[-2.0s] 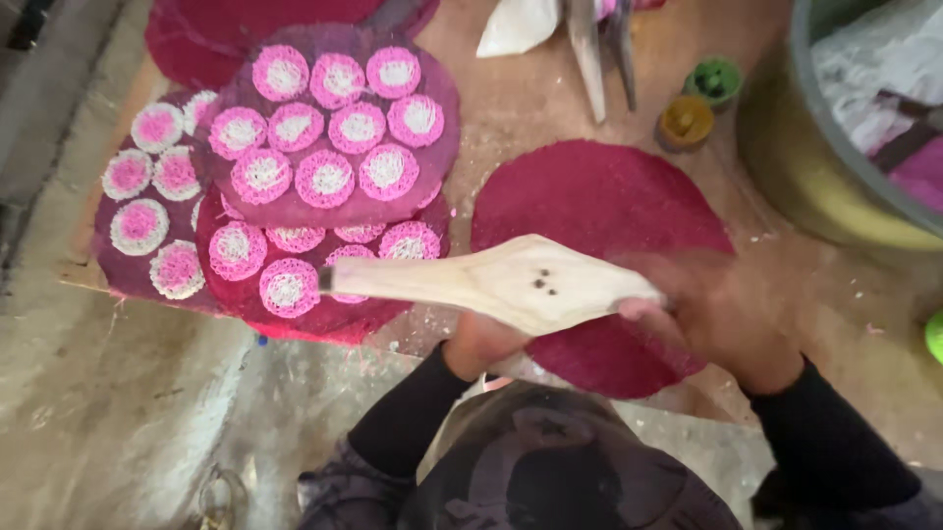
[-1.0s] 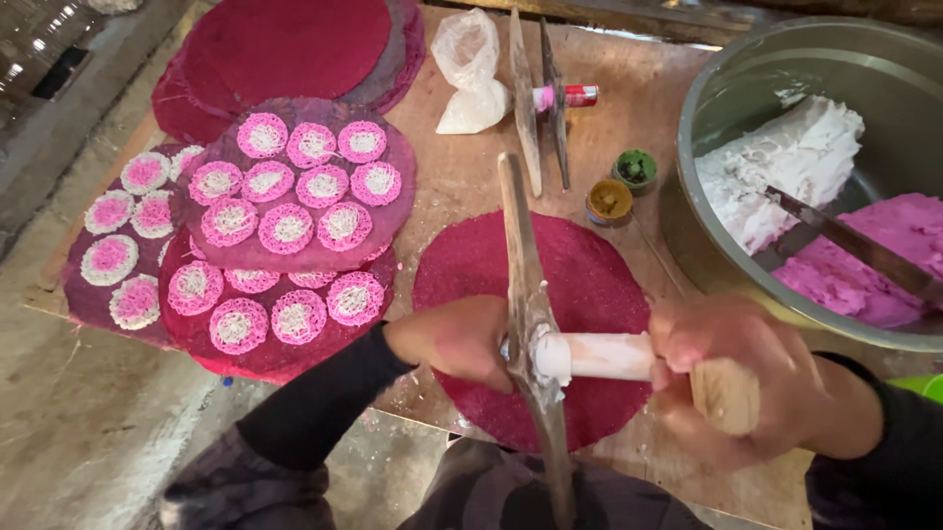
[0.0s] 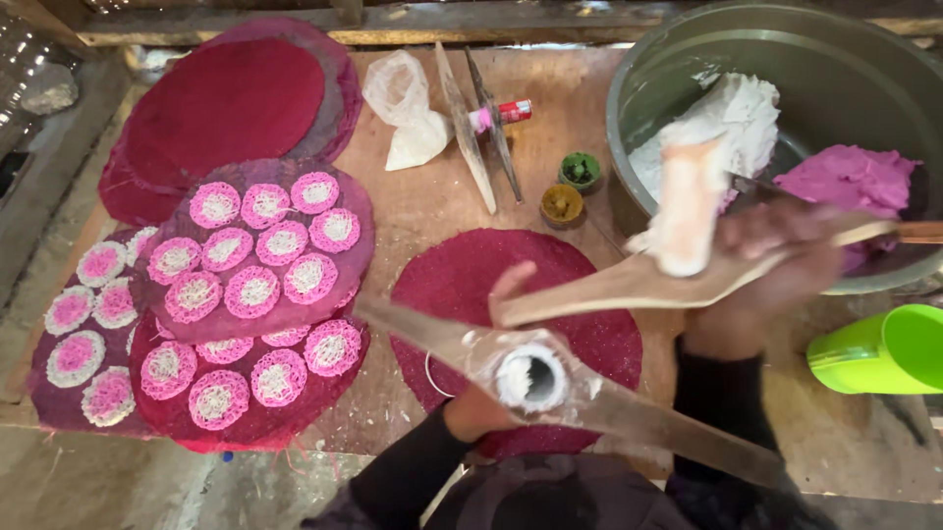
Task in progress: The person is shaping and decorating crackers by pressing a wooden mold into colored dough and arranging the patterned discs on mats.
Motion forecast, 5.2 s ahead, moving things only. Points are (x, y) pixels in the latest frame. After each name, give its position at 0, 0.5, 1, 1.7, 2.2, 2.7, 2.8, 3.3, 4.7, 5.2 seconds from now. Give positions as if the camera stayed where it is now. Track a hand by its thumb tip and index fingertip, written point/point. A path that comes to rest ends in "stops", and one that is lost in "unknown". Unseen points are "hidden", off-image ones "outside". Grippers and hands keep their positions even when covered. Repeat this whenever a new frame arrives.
wooden plunger with pale cross handle: (685, 268) (587, 339) (517, 272) (462, 266) (475, 268) (441, 217) (437, 203) (480, 180) (472, 203) (440, 200)
dough press barrel with long wooden handles: (530, 377) (439, 279) (355, 299) (416, 366) (424, 366) (473, 288) (497, 267) (568, 274) (560, 285) (332, 272)
dark knife with wooden handle: (769, 194) (769, 194) (757, 155) (746, 118) (783, 137) (743, 178) (745, 198) (758, 340) (600, 300) (730, 204)
small lump of white dough: hidden hidden hidden hidden hidden (651, 173) (646, 184) (591, 297) (595, 360) (595, 360)
left hand: (573, 393)/(574, 348) (482, 301)/(485, 272) (414, 313)/(378, 259) (405, 312)/(385, 265) (429, 292)/(457, 292) (456, 255)/(428, 237) (473, 239)/(448, 225) (558, 240)/(548, 226) (554, 256)/(550, 246) (461, 256)/(453, 233)
right hand: (824, 228)/(794, 249) (606, 295)/(558, 290) (722, 140)/(729, 119) (766, 131)/(772, 140) (698, 153)/(703, 152) (754, 194)/(753, 184) (773, 212)/(771, 199) (655, 308)/(637, 272) (672, 339)/(632, 286) (724, 216)/(736, 200)

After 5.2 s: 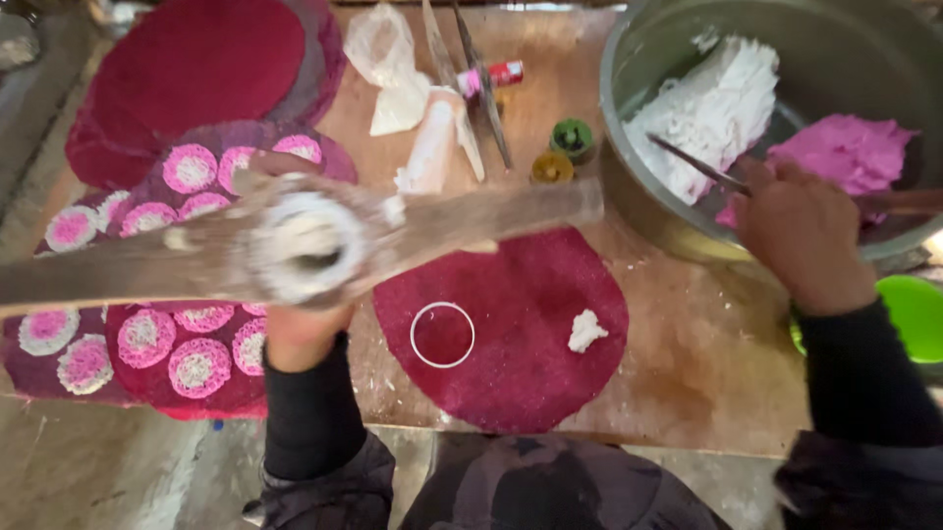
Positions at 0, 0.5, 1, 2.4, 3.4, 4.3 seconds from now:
wooden plunger with pale cross handle: (424, 169) (528, 347) (581, 287) (436, 335) (424, 327) (478, 294)
dough press barrel with long wooden handles: (306, 244) (367, 269) (444, 341) (424, 367) (292, 369) (420, 330)
thin white ring mold: (442, 334) (442, 334) (442, 334) (442, 334) (442, 334) (438, 354)
left hand: (446, 231)/(438, 206) (414, 244)/(396, 218) (474, 354)/(453, 318) (241, 354)/(289, 358) (248, 349)/(274, 363) (412, 352)/(392, 283)
right hand: (723, 194)/(736, 178) (547, 285)/(537, 250) (560, 345)/(570, 234) (493, 318)/(537, 343) (471, 327)/(490, 314) (513, 304)/(516, 302)

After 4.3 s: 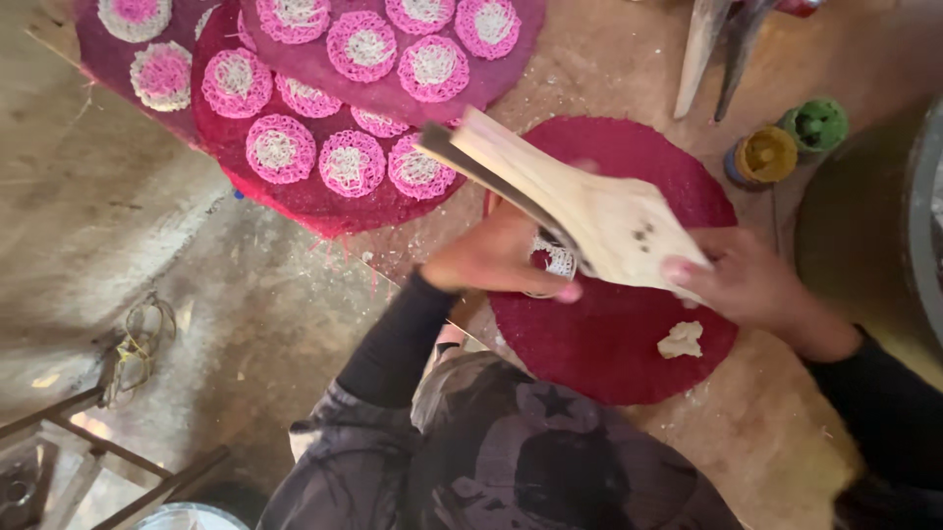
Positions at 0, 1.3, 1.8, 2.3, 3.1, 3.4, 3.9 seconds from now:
wooden plunger with pale cross handle: (626, 233) (547, 212) (777, 335) outside (807, 241) (739, 195) (760, 196)
dough press barrel with long wooden handles: (557, 238) (505, 257) (702, 303) (643, 328) (620, 314) (661, 301) (717, 297)
thin white ring mold: (545, 266) (583, 328) stops
small lump of white dough: (681, 340) (681, 340) (681, 340) (681, 340) (681, 340) (676, 331) (808, 342)
left hand: (558, 267)/(582, 179) (556, 247)/(533, 203) (680, 320)/(717, 262) (598, 341)/(597, 310) (710, 306)/(690, 259) (669, 244)/(671, 202) (751, 254)/(729, 210)
right hand: (666, 270)/(657, 264) (616, 343)/(656, 280) (924, 123)/(909, 87) (934, 412)/outside (804, 292)/(787, 253) (672, 336)/(690, 310) (830, 380)/(872, 363)

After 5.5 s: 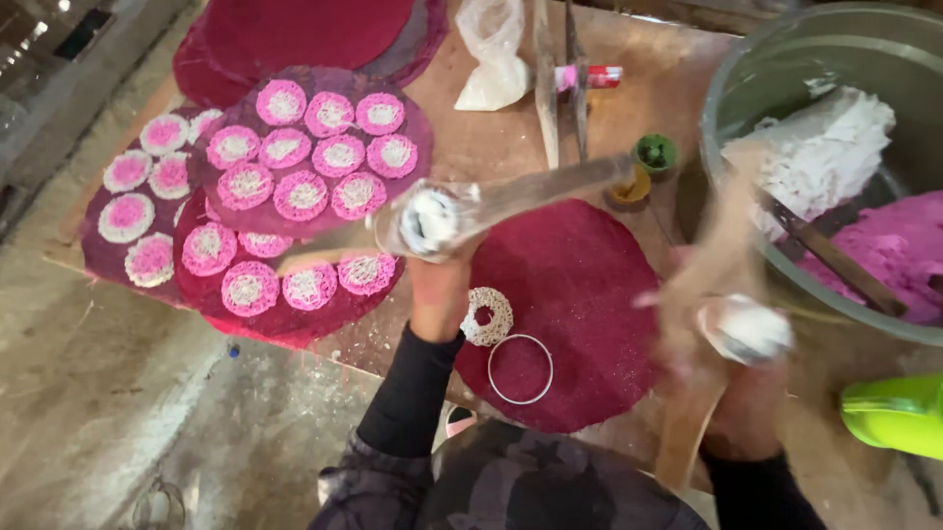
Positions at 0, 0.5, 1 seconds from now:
wooden plunger with pale cross handle: (715, 321) (732, 300) (594, 333)
dough press barrel with long wooden handles: (430, 221) (541, 313) (533, 350)
left hand: (491, 226)/(467, 194) (554, 320)/(542, 287) (570, 374)/(553, 323)
right hand: (655, 305)/(612, 292) (690, 347)/(723, 264) (612, 398)/(596, 301)

